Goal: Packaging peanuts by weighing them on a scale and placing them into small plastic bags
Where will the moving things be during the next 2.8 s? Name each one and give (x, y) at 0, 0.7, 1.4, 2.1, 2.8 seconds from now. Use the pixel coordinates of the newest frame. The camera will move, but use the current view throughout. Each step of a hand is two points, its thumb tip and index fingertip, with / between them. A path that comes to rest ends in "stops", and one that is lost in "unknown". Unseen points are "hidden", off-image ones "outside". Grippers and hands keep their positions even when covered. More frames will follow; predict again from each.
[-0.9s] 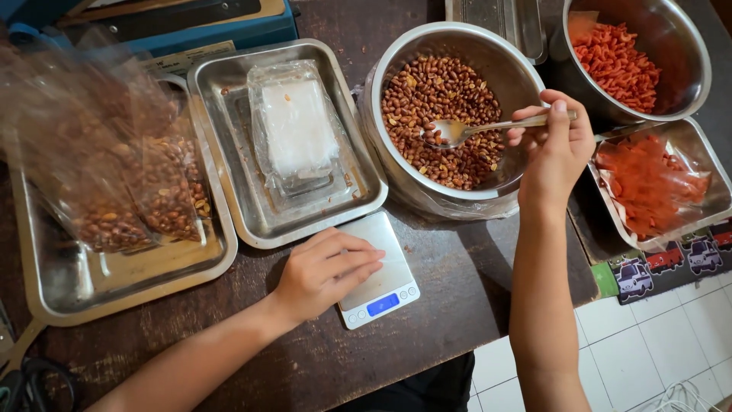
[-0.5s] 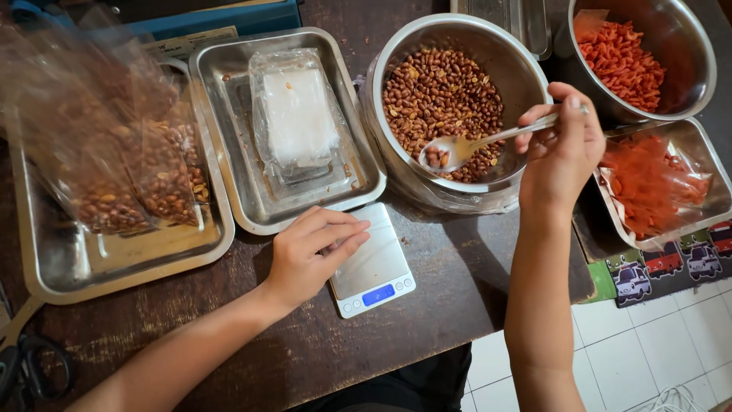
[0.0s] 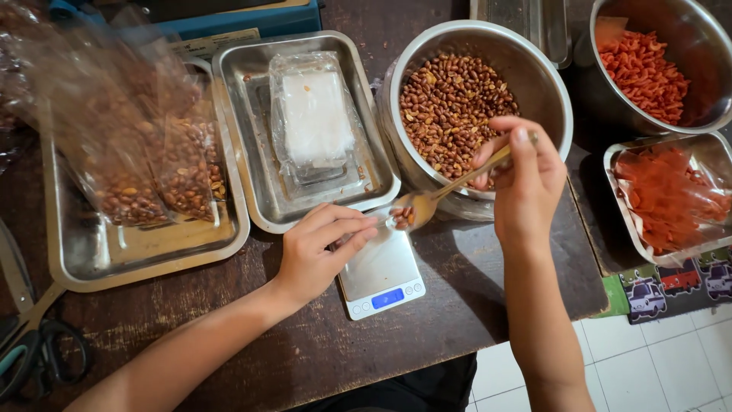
metal spoon: (452, 187) (523, 137) (521, 135) (499, 177) (453, 206)
spoonful of peanuts: (404, 215) hidden hidden (359, 259) (359, 259)
spoonful of peanuts: hidden hidden (462, 147) (450, 208) (382, 247)
left hand: (374, 225)/(375, 225) (388, 253)/(394, 243) (383, 253)/(390, 235) (365, 286)/(369, 257) (349, 272)/(361, 251)
right hand: (522, 129)/(496, 120) (619, 101)/(594, 97) (600, 111)/(582, 106) (568, 126)/(546, 118) (505, 164)/(486, 154)

